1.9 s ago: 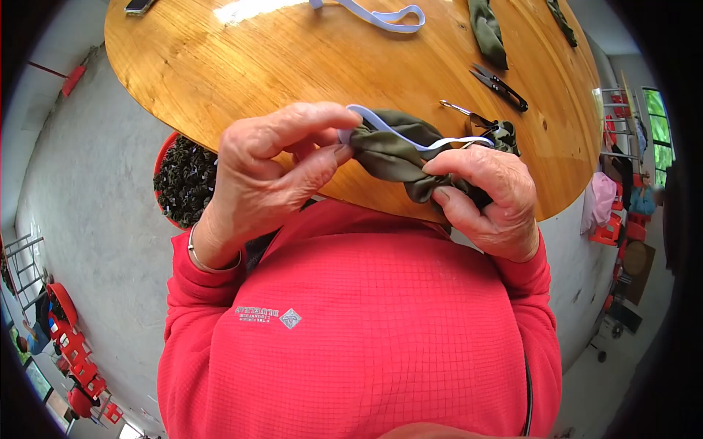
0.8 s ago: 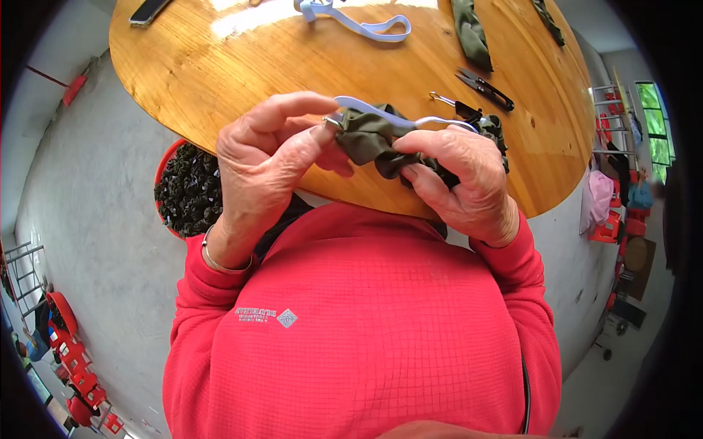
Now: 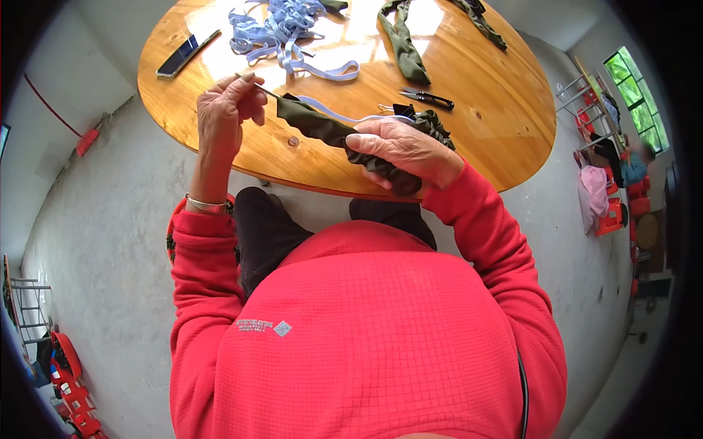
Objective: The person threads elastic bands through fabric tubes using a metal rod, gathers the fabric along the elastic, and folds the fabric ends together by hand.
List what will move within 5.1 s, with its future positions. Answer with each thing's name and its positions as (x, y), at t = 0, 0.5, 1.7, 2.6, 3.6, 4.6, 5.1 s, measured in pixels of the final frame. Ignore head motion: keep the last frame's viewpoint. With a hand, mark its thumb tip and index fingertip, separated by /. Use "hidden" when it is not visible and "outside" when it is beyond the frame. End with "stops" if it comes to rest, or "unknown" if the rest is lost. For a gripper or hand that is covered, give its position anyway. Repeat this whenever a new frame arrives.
olive green fabric tube: (335, 134) (303, 102) (353, 147) (441, 139) (398, 142) (393, 210) (417, 192)
thin metal rod: (259, 87) (239, 38) (208, 54) (53, 114) (241, 67) stops
long lavender elastic band: (335, 115) (315, 74) (286, 92) (242, 89) (369, 137) (362, 201) (340, 158)
left hand: (253, 75)/(266, 84) (226, 27)/(238, 24) (184, 36)/(196, 36) (53, 100)/(47, 113) (363, 140)/(364, 144) (338, 200)/(339, 196) (278, 142)/(276, 140)
right hand: (347, 138)/(348, 158) (304, 118)/(314, 136) (370, 168)/(344, 163) (456, 155)/(447, 149) (398, 159)/(392, 154) (405, 221)/(394, 212) (425, 201)/(417, 194)

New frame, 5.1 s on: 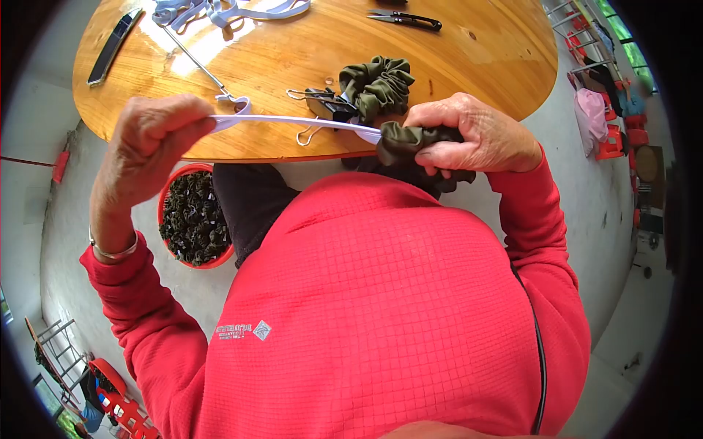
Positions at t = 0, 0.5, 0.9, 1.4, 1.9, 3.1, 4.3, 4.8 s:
olive green fabric tube: (412, 148) (472, 116) (481, 116) (482, 93) (475, 80) (483, 52) stops
olive green fabric tube: outside outside outside outside outside outside outside (238, 87)
thin metal rod: (192, 58) (192, 58) (192, 58) (192, 58) (192, 58) (408, 3) outside (287, 24)
long lavender elastic band: (297, 120) (342, 90) (346, 70) (342, 50) (342, 30) (471, 111) (419, 79) (415, 91)
bunch of gathered green scrunchies: (377, 87) (391, 66) (394, 67) (397, 72) (398, 74) (429, 29) stops
black binder clip: (330, 108) (376, 115) (397, 111) (415, 94) (428, 79) hidden hidden (468, 59)
left hand: (207, 123)/(204, 122) (245, 101)/(243, 110) (242, 72)/(238, 83) (235, 53)/(237, 57) (239, 34)/(239, 38) (394, 51)/(422, 27) outside (124, 95)/(121, 108)
right hand: (424, 158)/(412, 148) (468, 110)/(463, 110) (480, 94)/(470, 97) (471, 57)/(460, 67) (461, 46)/(458, 42) (435, 56)/(431, 68) (344, 18)/outside (341, 65)/(343, 56)

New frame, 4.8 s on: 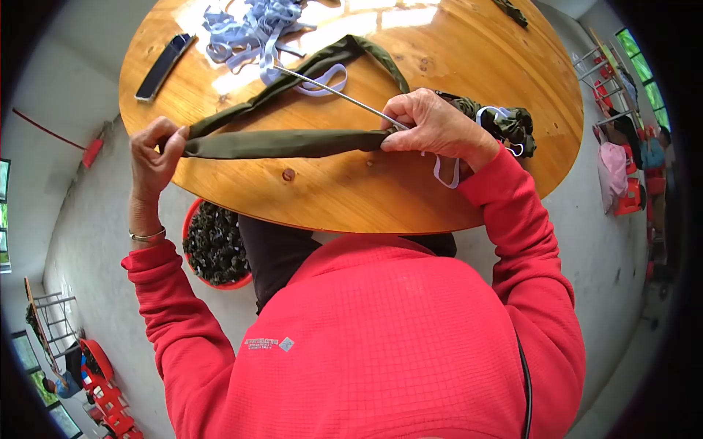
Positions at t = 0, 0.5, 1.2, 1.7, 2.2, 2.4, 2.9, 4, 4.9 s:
olive green fabric tube: (288, 143) (321, 159) (305, 179) (304, 183) (305, 187) (306, 186) (373, 114) (416, 135) (303, 120)
thin metal rod: (341, 95) (329, 92) (320, 120) (323, 116) (329, 102) (332, 91) (452, 26) (418, 19) (331, 80)
long lavender elastic band: (447, 178) (448, 180) (481, 180) (476, 183) (473, 179) (473, 175) (516, 158) (529, 177) (462, 187)
left hand: (179, 130)/(175, 141) (271, 148)/(275, 142) (253, 33)/(258, 37) (273, 69)/(280, 65) (279, 98)/(281, 95) (277, 88)/(276, 89) (233, 46)/(230, 45) (291, 52)/(305, 45) (187, 101)/(193, 83)
right hand: (386, 145)/(388, 135) (383, 157)/(396, 141) (410, 167)/(420, 148) (407, 164)/(415, 148) (407, 161)/(414, 144) (410, 158)/(416, 137) (507, 125)/(504, 99) (530, 152)/(503, 126) (397, 168)/(410, 146)

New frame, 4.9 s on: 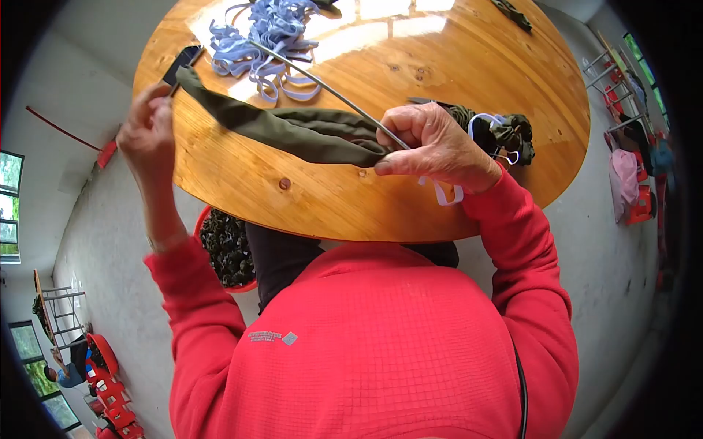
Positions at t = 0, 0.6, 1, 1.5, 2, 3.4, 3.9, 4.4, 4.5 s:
olive green fabric tube: (297, 132) (313, 133) (310, 131) (313, 139) (329, 131) (327, 136) (303, 126) stops
thin metal rod: (332, 91) (322, 126) (322, 109) (373, 95) (336, 111) (337, 106) (406, 166) (397, 162) (398, 163)
long lavender elastic band: (446, 195) (443, 203) (435, 199) (443, 180) (434, 191) (435, 194) (490, 161) (481, 154) (482, 154)
left hand: (189, 115)/(194, 99) (309, 144)/(333, 153) (297, 148)/(323, 143) (295, 155)/(319, 140) (289, 129)/(330, 114) (333, 153)/(339, 158) (287, 133)/(299, 134) stops
right hand: (380, 177)/(394, 155) (371, 180)/(371, 161) (375, 167)/(374, 161) (390, 146)/(382, 137) (372, 164)/(378, 161) (381, 156)/(379, 153) (486, 227)/(469, 202) (475, 220)/(455, 196) (475, 220)/(456, 197)

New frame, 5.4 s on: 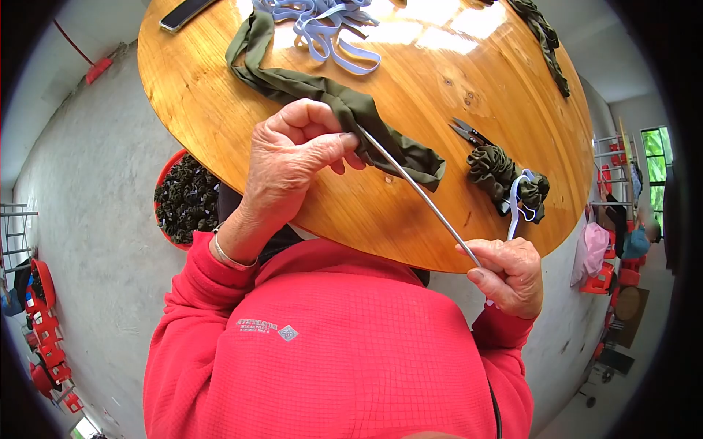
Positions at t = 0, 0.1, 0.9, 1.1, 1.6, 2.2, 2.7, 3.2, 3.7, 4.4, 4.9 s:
olive green fabric tube: (346, 110) (351, 114) (398, 185) (402, 193) (390, 65) (376, 191) (398, 185) (380, 161) (370, 188) (391, 182) (387, 181)
long lavender elastic band: (514, 217) (516, 220) (527, 204) (532, 206) (524, 237) (509, 279) (492, 250) (487, 180) (502, 195) (520, 215) (526, 217)
left hand: (350, 139)/(344, 129) (354, 147)/(348, 137) (339, 139)/(388, 101) (298, 141)/(339, 121) outside (282, 147)/(308, 120) (353, 176)/(353, 168) (314, 153)/(331, 141) (250, 181)/(252, 175) (363, 189)/(352, 175) (280, 171)/(268, 175)
right hand: (470, 274)/(465, 247) (473, 276)/(467, 249) (489, 253)/(490, 250) (505, 265)/(508, 260) (513, 214)/(516, 215) (456, 234)/(466, 230) (427, 190)/(432, 211) (439, 181)/(465, 152) (503, 236)/(509, 234) (401, 205)/(405, 189) (489, 214)/(486, 211)

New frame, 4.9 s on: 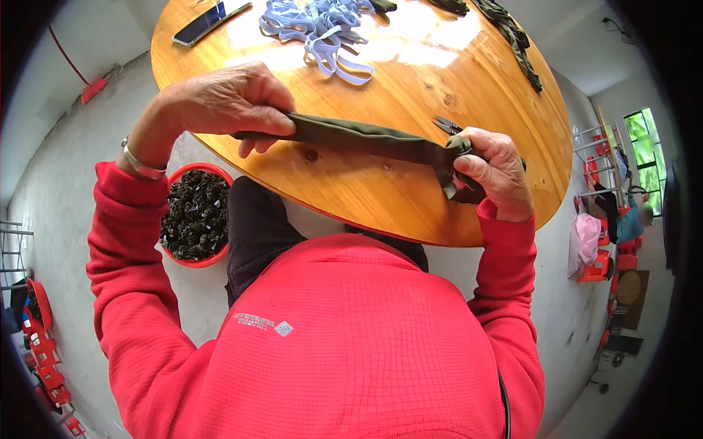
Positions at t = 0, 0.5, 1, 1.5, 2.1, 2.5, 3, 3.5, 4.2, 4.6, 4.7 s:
olive green fabric tube: (368, 139) (371, 153) (356, 144) (351, 140) (368, 165) (390, 159) (396, 145) (393, 159) (370, 145) (382, 144) (402, 140)
long lavender elastic band: (478, 161) (484, 163) hidden hidden (483, 174) (505, 177) hidden hidden hidden hidden hidden
left hand: (295, 135)/(285, 142) (336, 149)/(328, 150) (265, 129)/(257, 142) (283, 137)/(275, 147) (338, 164)/(333, 165) (363, 160)/(357, 160) (312, 115)/(308, 125) (318, 148)/(313, 157) (322, 137)/(315, 144) (323, 137)/(324, 137) (343, 112)/(353, 113)
right hand: (447, 161)/(446, 161) (386, 168)/(394, 168) (433, 167)/(432, 155) (436, 158)/(447, 159) (383, 176)/(398, 175) (400, 175)/(403, 156) (464, 166)/(456, 157) (438, 179)/(431, 160) (408, 156)/(420, 144) (450, 160)/(469, 171) (457, 153)/(472, 169)

